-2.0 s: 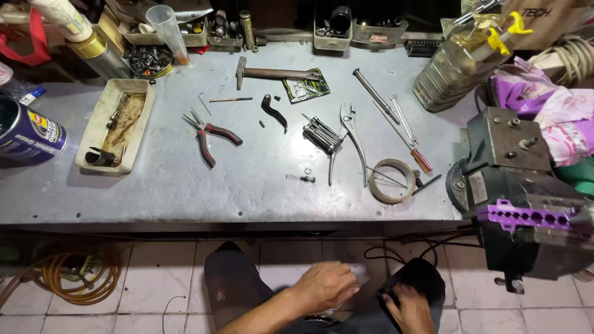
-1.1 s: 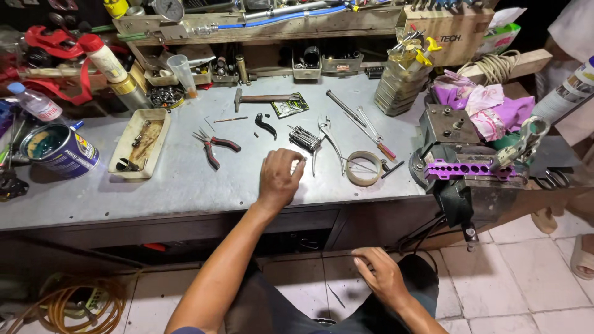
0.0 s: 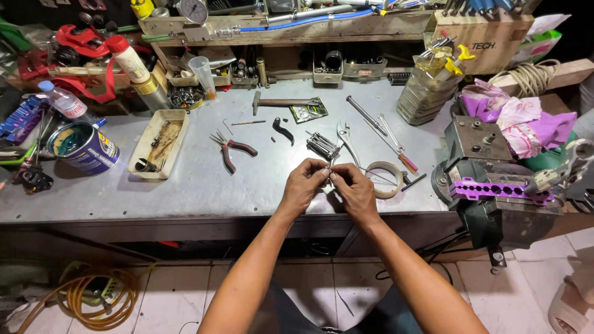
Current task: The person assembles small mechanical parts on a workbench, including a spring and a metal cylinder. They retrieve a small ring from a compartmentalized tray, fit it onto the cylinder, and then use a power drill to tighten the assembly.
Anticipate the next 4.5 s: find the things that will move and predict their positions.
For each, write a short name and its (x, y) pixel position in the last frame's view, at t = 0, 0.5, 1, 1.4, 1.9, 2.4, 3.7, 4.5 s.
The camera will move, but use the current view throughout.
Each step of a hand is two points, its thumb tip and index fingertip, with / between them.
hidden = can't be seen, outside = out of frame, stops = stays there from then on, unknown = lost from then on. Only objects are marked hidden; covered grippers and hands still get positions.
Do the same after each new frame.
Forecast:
small metal valve cylinder with spring: (329, 171) (326, 173) (321, 173) (320, 173) (328, 177) (333, 179) hidden (303, 174)
left hand: (328, 170)/(327, 164) (326, 172)/(324, 167) (324, 174)/(321, 169) (324, 173)/(322, 168) (329, 177)/(326, 174) (330, 178)/(330, 174) (334, 188)/(337, 185) (312, 176)/(312, 166)
right hand: (334, 171)/(332, 166) (362, 201)/(364, 187) (592, 273)/(588, 268) outside (558, 271)/(556, 261) (344, 181)/(340, 176) (338, 186)/(344, 187) (349, 178)/(352, 179)

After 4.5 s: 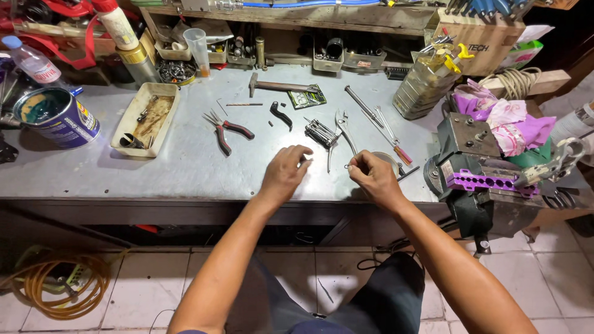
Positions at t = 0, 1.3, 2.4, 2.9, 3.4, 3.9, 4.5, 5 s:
purple and pink cloth: (501, 121) (501, 121) outside (355, 283) (363, 291) (355, 292) (350, 291) (344, 290)
left hand: (313, 163)/(313, 153) (351, 180)/(349, 180) (360, 184)/(359, 185) (358, 270)/(359, 271) (359, 265)/(360, 267) (355, 266)/(355, 263) (350, 269)/(346, 271) (343, 266)/(343, 273)
right hand: (350, 167)/(352, 168) outside outside (361, 270)/(361, 258) (365, 260)/(361, 254) (359, 260)/(358, 252) (354, 267)/(352, 262) (351, 270)/(351, 264)

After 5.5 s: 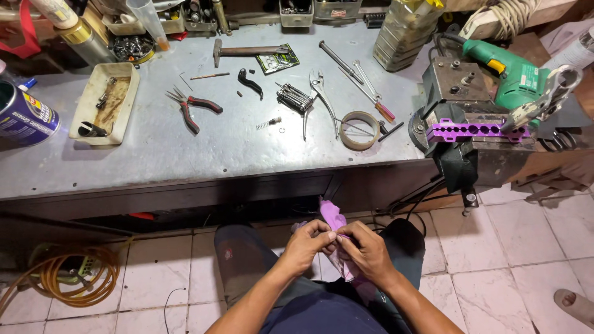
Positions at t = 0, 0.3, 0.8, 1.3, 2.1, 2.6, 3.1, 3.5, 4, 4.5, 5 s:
purple and pink cloth: (340, 249) (348, 251) (374, 263) (390, 275) (390, 275) (393, 281) (402, 286) (424, 326) (405, 326) (391, 321) (391, 321)
dark cabinet door: (381, 186) (381, 186) (381, 186) (381, 186) (381, 186) (381, 186) (381, 186) (381, 186) (381, 186) (379, 187) (397, 201)
left hand: (335, 236)/(333, 237) (343, 232)/(342, 235) (339, 231)/(340, 232) (285, 162)/(283, 164) (258, 136)/(261, 134) (363, 301)/(362, 291) (379, 298)/(385, 281) (412, 330)/(409, 323) (389, 291)/(392, 285) (305, 259)/(310, 257) (358, 241)/(357, 212)
right hand: (339, 239)/(339, 235) (349, 234)/(349, 231) (382, 234)/(377, 231) (431, 281)/(428, 287) (387, 305)/(387, 308) unknown

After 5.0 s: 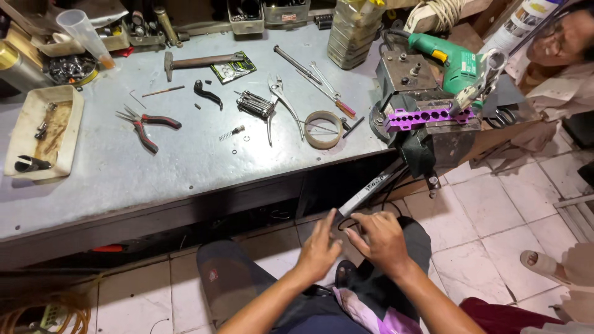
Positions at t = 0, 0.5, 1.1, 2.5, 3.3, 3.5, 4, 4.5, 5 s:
purple and pink cloth: (376, 315) outside outside hidden hidden (349, 298) (349, 298) outside outside
dark cabinet door: (367, 195) (411, 224) (424, 218) (436, 221) stops
compartment tray of large O-rings: hidden hidden hidden hidden (347, 187) (351, 189) (371, 207) (382, 219) (386, 229)
left hand: (335, 240)/(331, 211) (385, 321)/(396, 301) outside (274, 261)/(278, 258) (272, 258)/(275, 257) (275, 256)/(277, 255) (282, 257)/(284, 256) outside outside
right hand: (346, 232)/(351, 219) (452, 261)/(462, 255) (497, 247)/(501, 238) (349, 206)/(358, 202) (353, 183)/(350, 183) (358, 194)/(358, 194) (393, 237)/(392, 235) (416, 266)/(416, 266) (425, 278)/(426, 283)

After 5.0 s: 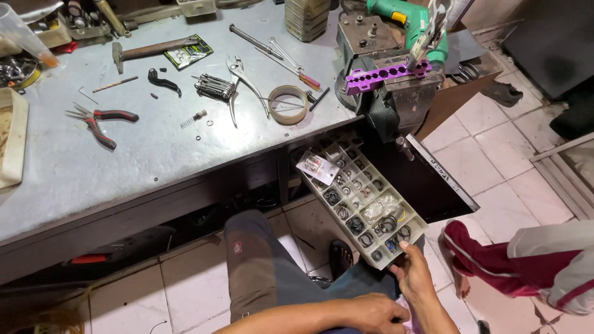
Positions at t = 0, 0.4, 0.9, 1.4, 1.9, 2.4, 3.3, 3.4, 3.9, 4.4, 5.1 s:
purple and pink cloth: (407, 317) (327, 298) (283, 318) (269, 313) stops
compartment tray of large O-rings: (363, 200) (368, 219) (336, 268) (327, 266) (317, 246) (282, 234) (291, 233) (294, 234) (304, 236) (301, 237) (303, 200)
joker playing card: (317, 167) (317, 167) (317, 167) (282, 291) (237, 251) (195, 245) (88, 171) stops
left hand: (406, 330)/(396, 327) (261, 300)/(261, 305) (233, 299)/(230, 308) (281, 311)/(272, 281) (228, 266)/(222, 248) (186, 265)/(177, 249) (223, 238)/(216, 220) (218, 246)/(211, 231) (222, 249)/(213, 228) (218, 243)/(217, 221) (216, 204)/(226, 206)
right hand: (404, 242)/(406, 248) (422, 261)/(430, 269) (407, 264)/(397, 253) (394, 254)/(399, 241) (384, 223)/(387, 233) (344, 204)/(340, 210) (360, 211)/(364, 192) (361, 215)/(364, 195) (377, 213)/(374, 197) (379, 210)/(368, 192) (371, 178)/(369, 159)

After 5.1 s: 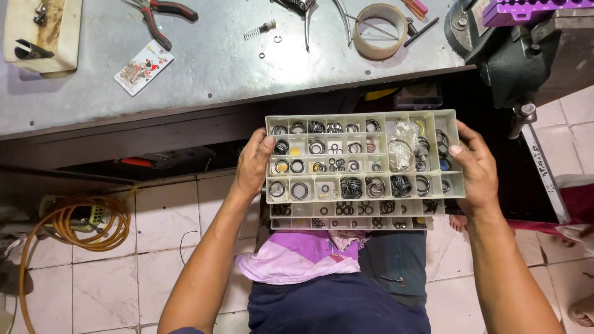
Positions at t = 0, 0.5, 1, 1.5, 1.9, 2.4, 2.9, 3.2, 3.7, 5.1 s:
compartment tray of large O-rings: (364, 156) (358, 151) (357, 148) (354, 151) (366, 146) (364, 149) (363, 148) (362, 149) (356, 140) (342, 141)
left hand: (270, 138)/(277, 142) (270, 129)/(275, 131) (269, 125)/(276, 132) (270, 130)/(272, 131) (269, 124)/(273, 132) (268, 127)/(273, 135) (269, 126)/(276, 132) (264, 129)/(275, 130) (257, 128)/(265, 134) (264, 139)/(267, 123)
right hand: (453, 149)/(456, 125) (459, 141)/(462, 117) (457, 136)/(461, 112) (459, 141)/(462, 117) (452, 135)/(456, 114) (454, 139)/(453, 120) (464, 148)/(456, 132) (466, 147)/(447, 135) (459, 130)/(445, 123) (466, 206)/(462, 202)

